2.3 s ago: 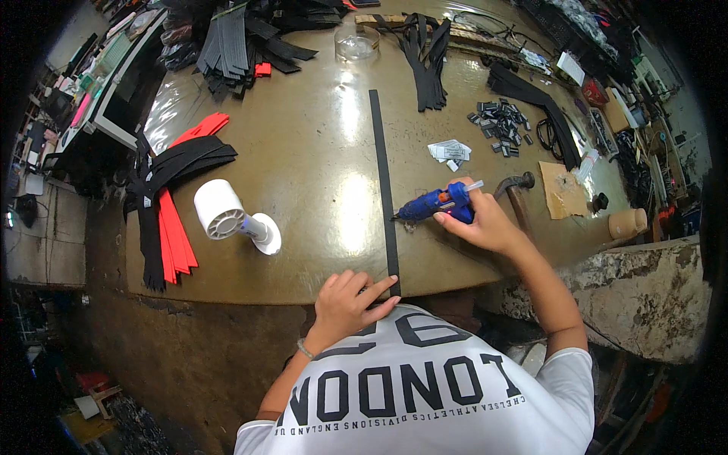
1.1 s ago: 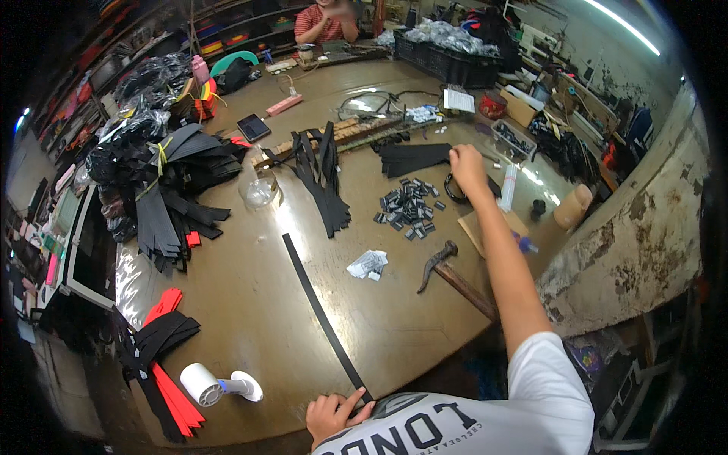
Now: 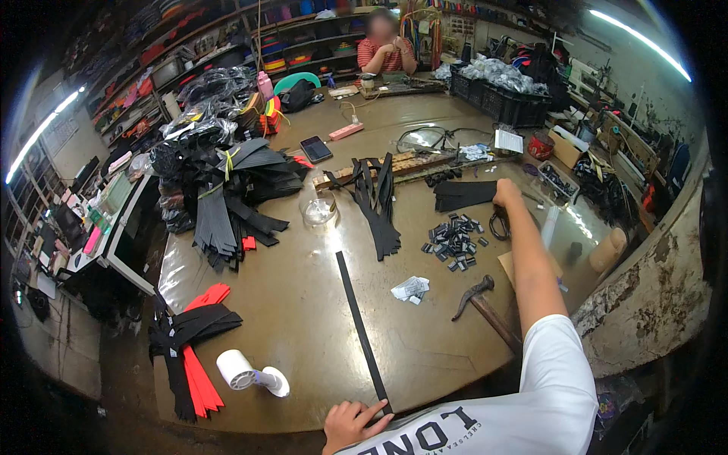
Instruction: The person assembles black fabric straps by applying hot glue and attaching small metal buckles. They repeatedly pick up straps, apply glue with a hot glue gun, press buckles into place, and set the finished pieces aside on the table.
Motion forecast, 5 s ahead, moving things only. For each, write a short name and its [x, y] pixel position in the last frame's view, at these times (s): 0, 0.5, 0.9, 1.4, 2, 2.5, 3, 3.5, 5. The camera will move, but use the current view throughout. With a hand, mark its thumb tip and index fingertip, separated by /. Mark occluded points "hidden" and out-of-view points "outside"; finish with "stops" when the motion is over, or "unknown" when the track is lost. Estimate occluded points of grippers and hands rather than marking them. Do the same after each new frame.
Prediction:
blue hot glue gun: [545, 284] [545, 284] [545, 284] [545, 284] [545, 284] [548, 280] [401, 325] [400, 345] [543, 280]
wide V-shaped black strap: hidden [468, 136] [365, 292] [373, 347] [371, 346] [369, 348] stops
left hand: [388, 414]/[384, 402] [390, 413]/[385, 398] [392, 412]/[387, 398] [392, 413]/[386, 399] [379, 383]/[373, 374] [363, 367]/[365, 353] [362, 364]/[357, 352] [362, 363]/[357, 350] [386, 385]/[382, 379]
right hand: [497, 202]/[500, 189] [486, 127]/[485, 118] [380, 294]/[371, 275] [378, 348]/[376, 336] [378, 351]/[370, 338] [543, 286]/[562, 279] [401, 335]/[409, 307] [401, 357]/[410, 329] [391, 380]/[385, 369]

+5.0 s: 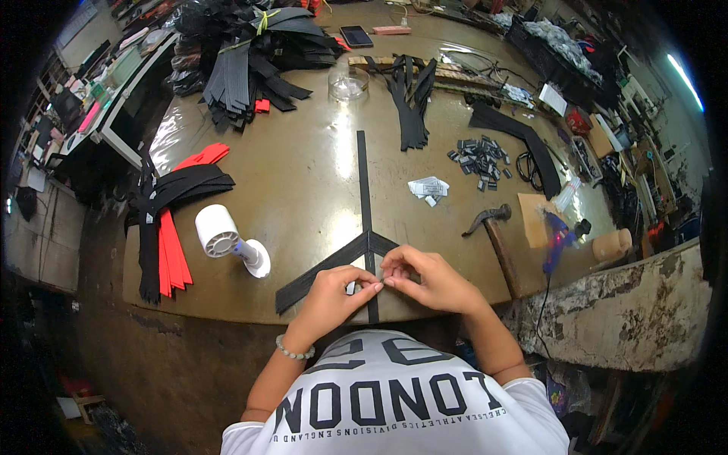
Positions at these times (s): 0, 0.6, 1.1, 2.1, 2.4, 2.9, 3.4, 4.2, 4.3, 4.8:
narrow straight black strap: [367, 223] [368, 228] [372, 236] [372, 219] [372, 221] [370, 225] [371, 224] [395, 195] [393, 206] [385, 210]
wide V-shaped black strap: [370, 242] [371, 248] [373, 256] [374, 255] [375, 254] [373, 256] [372, 257] [385, 229] [370, 232] [380, 265]
wooden-handled claw hammer: [496, 239] [496, 239] [496, 239] [496, 239] [496, 239] [497, 236] [415, 266] [507, 231] stops
small black printed label: [379, 281] [362, 245] [365, 256] [367, 258] [367, 258] [366, 256] [366, 256] hidden hidden hidden
bunch of small black and white labels: [351, 288] [344, 256] [345, 263] [351, 268] [346, 272] [338, 280] [340, 281] [360, 271] [358, 271] [352, 271]
left hand: [380, 287]/[376, 279] [358, 253]/[350, 249] [363, 263]/[359, 251] [370, 262]/[365, 249] [371, 263]/[369, 245] [350, 267]/[349, 257] [351, 271]/[349, 260] [373, 255]/[373, 262] [381, 266]/[376, 266] [368, 264]/[362, 260]
right hand: [388, 281]/[384, 267] [394, 275]/[396, 267] [382, 331]/[369, 313] [375, 244]/[380, 239] [384, 241]/[388, 229] [491, 233]/[502, 232] [397, 280]/[404, 257] [402, 231]/[378, 238] [374, 237]/[366, 247] [374, 243]/[365, 225]

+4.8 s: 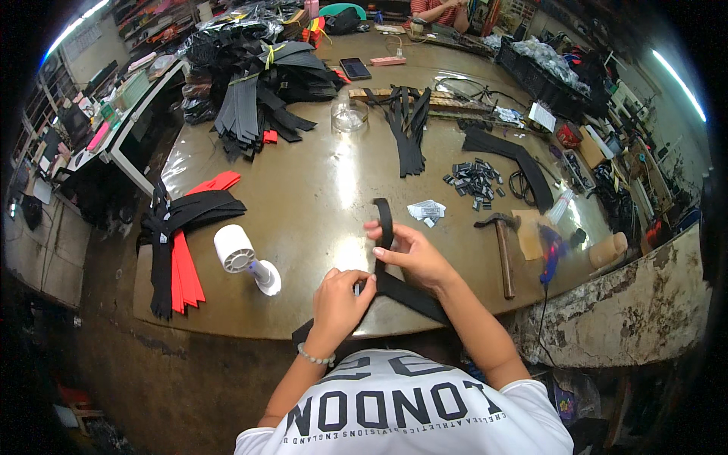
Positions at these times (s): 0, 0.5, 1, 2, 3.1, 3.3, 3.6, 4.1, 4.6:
blue hot glue gun: [552, 248] [552, 248] [552, 248] [408, 246] [552, 253] stops
narrow straight black strap: [387, 231] [364, 255] [363, 271] [374, 278] [372, 265] stops
wide V-shaped black strap: [383, 282] [367, 274] [371, 275] stops
bunch of small black and white labels: [357, 289] [348, 276] hidden hidden [371, 295] [368, 291] [377, 287] [380, 288] [383, 297]
left hand: [372, 282]/[366, 279] [357, 272]/[355, 261] [357, 281]/[365, 264] [361, 288]/[363, 276] [364, 315]/[352, 256] [372, 296]/[361, 269] [370, 295]/[370, 280] [376, 298]/[360, 264] [381, 304]/[362, 264]
right hand: [377, 262]/[368, 245] [375, 276]/[366, 259] [381, 335]/[368, 325] [411, 258]/[422, 231] [426, 287]/[425, 275] [383, 290]/[381, 283] [388, 295]/[390, 284] [392, 295]/[388, 279] [394, 302]/[389, 296]

